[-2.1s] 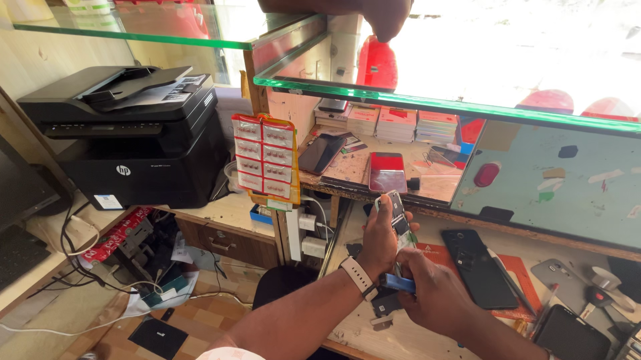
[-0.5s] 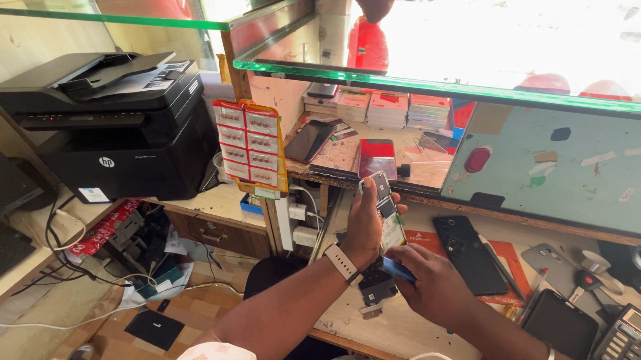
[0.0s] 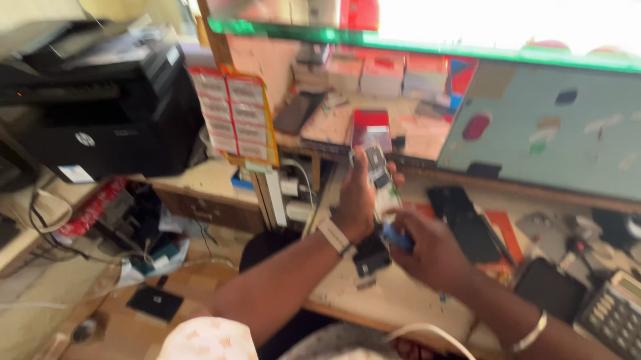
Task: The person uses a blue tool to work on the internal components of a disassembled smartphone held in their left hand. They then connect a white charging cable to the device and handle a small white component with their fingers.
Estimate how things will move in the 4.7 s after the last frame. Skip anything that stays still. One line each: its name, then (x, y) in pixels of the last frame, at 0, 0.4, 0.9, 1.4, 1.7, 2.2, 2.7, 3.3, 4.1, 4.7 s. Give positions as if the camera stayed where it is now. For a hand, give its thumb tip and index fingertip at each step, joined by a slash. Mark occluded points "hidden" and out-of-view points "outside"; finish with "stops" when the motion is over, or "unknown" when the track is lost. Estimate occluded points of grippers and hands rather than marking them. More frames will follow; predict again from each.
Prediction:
disassembled smartphone: (382, 185) (378, 178) (381, 180) (383, 179) (384, 182) (382, 182) (384, 183) (376, 182) (374, 173) (369, 170)
blue precision screwdriver: (398, 238) (400, 228) (391, 235) (390, 239) (389, 240) (390, 241) (389, 238) (415, 221) (392, 223) (432, 215)
left hand: (354, 152)/(381, 155) (346, 148)/(378, 149) (356, 148)/(382, 152) (360, 149)/(383, 150) (360, 150)/(383, 149) (361, 151)/(382, 152) (361, 150)/(381, 151) (348, 148)/(374, 146) (347, 144)/(373, 146) (320, 137)/(367, 136)
right hand: (392, 247)/(390, 213) (391, 237)/(391, 197) (389, 244)/(384, 200) (391, 249)/(384, 201) (392, 251)/(384, 202) (392, 251)/(383, 207) (393, 249)/(386, 207) (406, 230)/(405, 205) (391, 239)/(391, 206) (425, 228)/(434, 214)

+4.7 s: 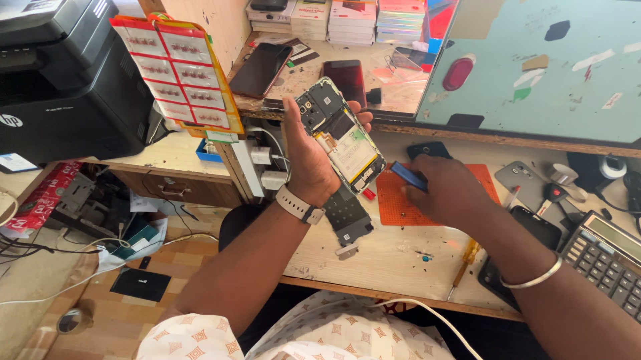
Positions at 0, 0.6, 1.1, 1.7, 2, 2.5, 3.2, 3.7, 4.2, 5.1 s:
disassembled smartphone: (340, 134) (351, 143) (365, 150) (370, 152) (365, 150) (370, 153) (368, 153) (362, 147) (354, 151) (356, 134)
blue precision screwdriver: (412, 178) (395, 186) stops
left hand: (282, 100)/(336, 96) (301, 107)/(357, 108) (329, 128)/(372, 119) (335, 129)/(375, 120) (329, 125)/(369, 114) (336, 127)/(373, 115) (340, 123)/(371, 120) (334, 118)/(362, 117) (312, 111)/(345, 101) (361, 111)/(337, 108)
right hand: (405, 192)/(414, 176) (392, 182)/(399, 163) (388, 183)/(399, 155) (387, 182)/(396, 158) (390, 178)/(402, 155) (390, 182)/(399, 160) (386, 187)/(394, 163) (384, 227)/(381, 223) (376, 208)/(383, 181) (395, 187)/(380, 163)

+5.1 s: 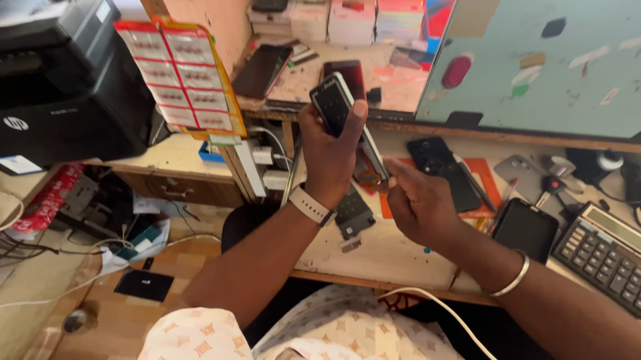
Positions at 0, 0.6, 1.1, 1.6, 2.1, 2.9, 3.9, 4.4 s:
disassembled smartphone: (355, 130) (357, 132) (358, 135) (371, 146) (384, 165) (393, 174) (394, 179) (367, 187)
left hand: (360, 106)/(335, 104) (364, 113)/(337, 105) (356, 112)/(337, 105) (368, 121)/(352, 112) (390, 141)/(371, 127) (399, 145)/(381, 131) (400, 148)/(387, 135) (395, 157)/(412, 193)
right hand: (394, 183)/(379, 159) (393, 175)/(378, 168) (395, 176)/(382, 173) (398, 176)/(388, 163) (409, 164)/(402, 149) (424, 149)/(419, 123) (433, 145)/(422, 134) (413, 177)/(426, 157)

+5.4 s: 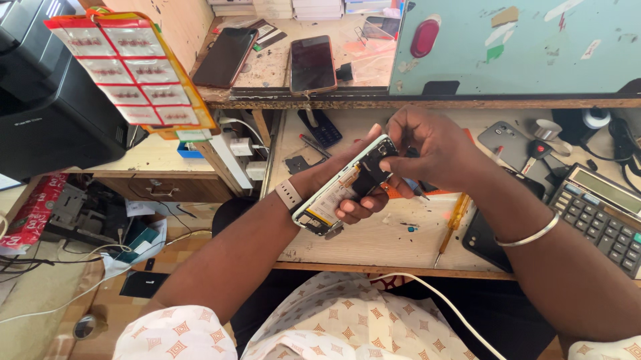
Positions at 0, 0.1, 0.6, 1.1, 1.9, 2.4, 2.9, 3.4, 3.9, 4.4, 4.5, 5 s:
disassembled smartphone: (346, 184) (348, 185) (343, 179) (343, 181) (341, 181) (340, 165) (342, 168) (359, 179) (370, 183) (378, 188) (378, 189) (368, 185)
left hand: (372, 123)/(412, 198) (373, 125)/(411, 202) (357, 115)/(410, 189) (361, 118)/(379, 179) (354, 114)/(379, 173) (341, 101)/(374, 160) (351, 112)/(384, 152) (368, 114)/(384, 157) (374, 119)/(384, 161) (382, 125)/(392, 166) (384, 124)/(396, 165) (374, 120)/(387, 157)
right hand: (387, 166)/(397, 145) (389, 166)/(399, 144) (389, 163)/(397, 149) (388, 167)/(395, 145) (387, 169)/(401, 158) (381, 157)/(386, 119) (383, 146)/(399, 116) (381, 137)/(403, 108) (386, 142)/(407, 116) (385, 145)/(401, 121) (387, 142)/(400, 121) (391, 137)/(402, 118)

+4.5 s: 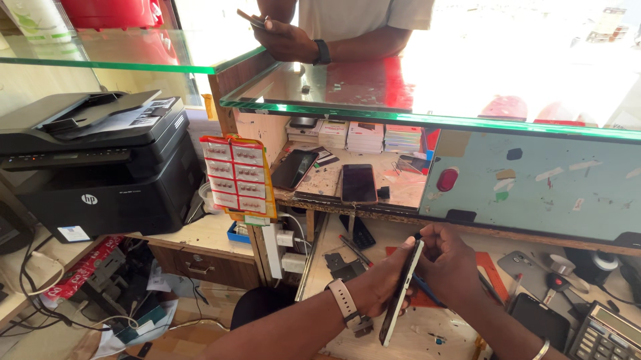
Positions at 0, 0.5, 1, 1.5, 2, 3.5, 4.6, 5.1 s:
disassembled smartphone: (403, 290) (395, 285) (361, 249) (362, 249) (381, 276) (402, 259) (399, 258) (403, 254)
left hand: (411, 235)/(419, 271) (404, 231)/(412, 263) (343, 202)/(389, 226) (347, 199)/(399, 226) (397, 244)/(398, 263) (379, 221)/(402, 242) (408, 282)/(412, 266) (414, 273)/(406, 276)
right hand: (412, 250)/(424, 235) (416, 247)/(426, 232) (399, 314)/(394, 311) (395, 315)/(391, 305) (393, 282)/(402, 260) (418, 250)/(425, 253) (425, 253)/(430, 248) (426, 240)/(428, 238)

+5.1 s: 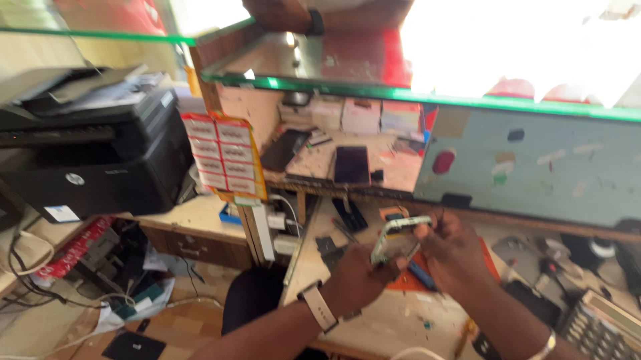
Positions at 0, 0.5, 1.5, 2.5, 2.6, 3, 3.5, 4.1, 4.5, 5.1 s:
disassembled smartphone: (397, 240) (396, 242) (401, 251) (386, 218) (384, 219) (384, 221) (389, 224) (390, 226) (359, 220) (370, 235)
left hand: (408, 260)/(400, 262) (403, 259)/(397, 261) (382, 264)/(394, 247) (374, 222)/(371, 210) (374, 223)/(371, 213) (372, 224)/(370, 218) (375, 228)/(369, 220) (377, 229)/(364, 219) (361, 215)/(358, 201) (376, 226)/(375, 216)
right hand: (421, 225)/(424, 223) (421, 237)/(435, 228) (398, 261)/(427, 249) (427, 214)/(439, 212) (420, 218)/(436, 217) (418, 222)/(440, 218) (404, 240)/(432, 220) (402, 234)/(412, 216) (379, 233)/(382, 231) outside

